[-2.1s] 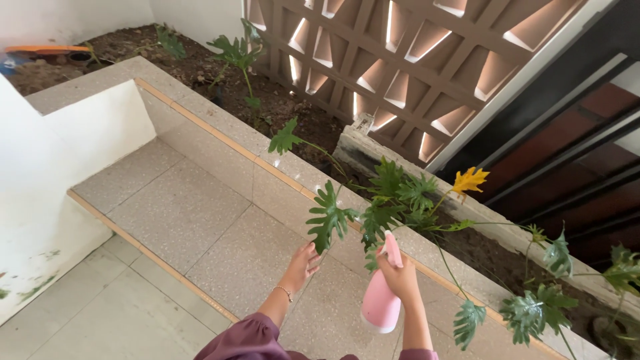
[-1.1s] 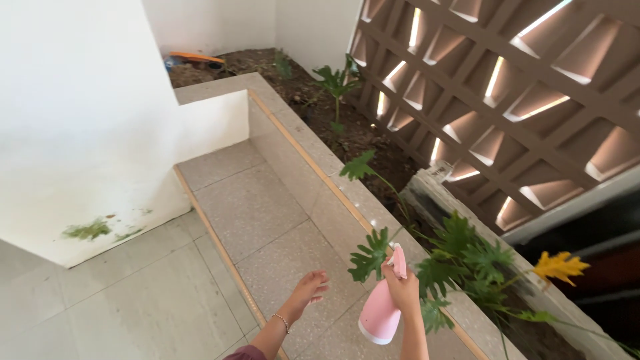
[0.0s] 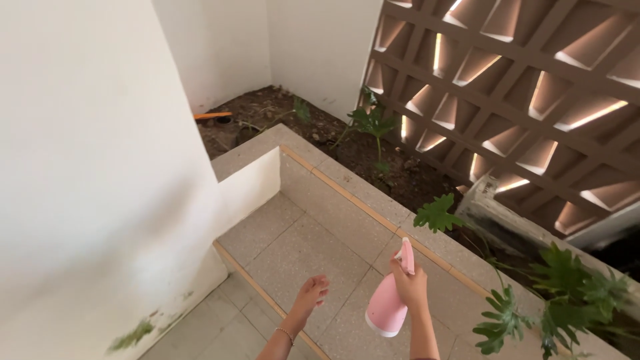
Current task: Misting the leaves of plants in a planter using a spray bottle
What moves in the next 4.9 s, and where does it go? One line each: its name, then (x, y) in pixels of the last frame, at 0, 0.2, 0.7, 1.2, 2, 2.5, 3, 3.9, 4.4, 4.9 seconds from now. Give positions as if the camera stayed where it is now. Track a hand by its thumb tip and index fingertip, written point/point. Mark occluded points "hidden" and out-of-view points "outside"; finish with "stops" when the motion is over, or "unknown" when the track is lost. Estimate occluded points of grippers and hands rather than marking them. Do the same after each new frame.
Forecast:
pink spray bottle: (390, 296) (383, 283) (381, 243) (381, 215) (364, 199) (349, 205) (356, 213) (329, 192) (353, 198) (390, 226)
left hand: (324, 279)/(327, 278) (330, 275)/(332, 272) (364, 268)/(364, 249) (369, 243)/(364, 224) (352, 220)/(350, 212) (334, 223)/(336, 221) (340, 229)/(343, 228) (318, 217)/(322, 215) (334, 216)/(337, 211) (367, 235)/(364, 226)
right hand: (394, 263)/(400, 278) (387, 252)/(395, 264) (386, 213)/(390, 226) (384, 182)/(383, 185) (361, 167)/(359, 168) (342, 172)/(342, 177) (351, 178)/(349, 180) (313, 169)/(313, 172) (351, 166)/(357, 175) (394, 192)/(399, 204)

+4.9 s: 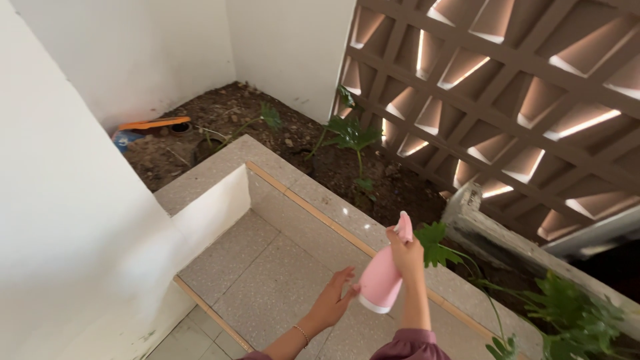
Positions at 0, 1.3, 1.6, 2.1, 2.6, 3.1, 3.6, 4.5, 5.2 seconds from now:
pink spray bottle: (384, 272) (414, 266) (412, 264) (403, 268) (393, 263) (365, 247) (337, 216) (354, 234) (415, 286)
left hand: (358, 285)/(353, 268) (351, 285)/(347, 259) (349, 285)/(345, 260) (349, 286)/(345, 262) (338, 287)/(344, 278) (352, 287)/(345, 263) (338, 257)/(324, 234) (350, 272)/(336, 247) (359, 283)/(355, 256)
right hand: (388, 232)/(393, 242) (424, 228)/(422, 236) (428, 228)/(417, 238) (407, 232)/(410, 239) (398, 226)/(400, 233) (355, 210)/(354, 210) (327, 177)/(346, 187) (352, 199)/(350, 201) (431, 253)/(426, 257)

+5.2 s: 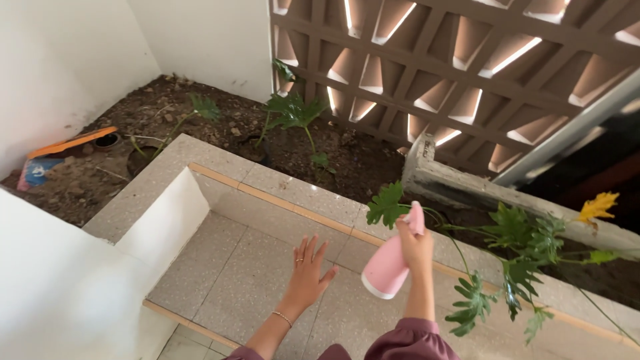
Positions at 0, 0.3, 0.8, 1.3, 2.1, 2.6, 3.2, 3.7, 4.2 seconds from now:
pink spray bottle: (390, 259) (419, 282) (421, 290) (428, 278) (387, 263) (361, 261) (349, 260) stops
left hand: (336, 269)/(327, 243) (338, 268)/(331, 244) (356, 276)/(354, 251) (354, 271)/(349, 246) (344, 268)/(335, 243) (352, 289)/(345, 262) (343, 287)/(334, 261) stops
right hand: (399, 223)/(395, 228) (428, 246)/(424, 256) (433, 256)/(430, 267) (447, 243)/(454, 252) (391, 227)/(397, 231) (355, 221)/(359, 228) (338, 222)/(343, 229) (336, 222)/(333, 219) (333, 224)/(330, 222)

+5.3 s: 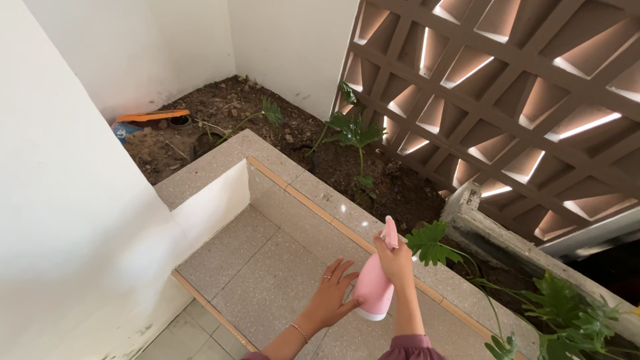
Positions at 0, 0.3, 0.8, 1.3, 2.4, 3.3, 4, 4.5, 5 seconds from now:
pink spray bottle: (376, 278) (381, 281) (384, 281) (387, 282) (387, 283) (362, 268) (352, 262) (355, 266) (353, 267)
left hand: (364, 300)/(360, 275) (373, 314)/(366, 277) (376, 312)/(370, 277) (378, 313)/(373, 278) (379, 315)/(372, 279) (358, 298)/(347, 269) (350, 294)/(336, 264) (353, 296)/(339, 266) (345, 292)/(338, 268)
right hand: (376, 239)/(377, 239) (385, 239)/(395, 238) (391, 236)/(407, 239) (394, 237)/(408, 237) (394, 240)/(407, 242) (358, 232)/(358, 240) (344, 228)/(347, 236) (349, 231)/(346, 231) (347, 233)/(345, 235)

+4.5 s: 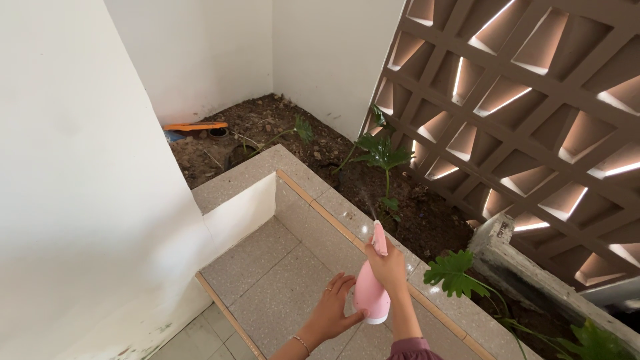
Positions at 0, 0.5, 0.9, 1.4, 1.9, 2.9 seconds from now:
pink spray bottle: (373, 282) (371, 283) (380, 290) (403, 303) (374, 284) (347, 258)
left hand: (368, 312)/(357, 281) (361, 307)/(355, 282) (364, 306)/(362, 284) (376, 300)/(373, 270) (346, 284)/(337, 259) (312, 266)/(302, 244)
right hand: (369, 246)/(367, 246) (368, 248)/(365, 250) (383, 253)/(387, 234) (407, 264)/(404, 266) (376, 246)/(373, 238) (353, 224)/(357, 236)

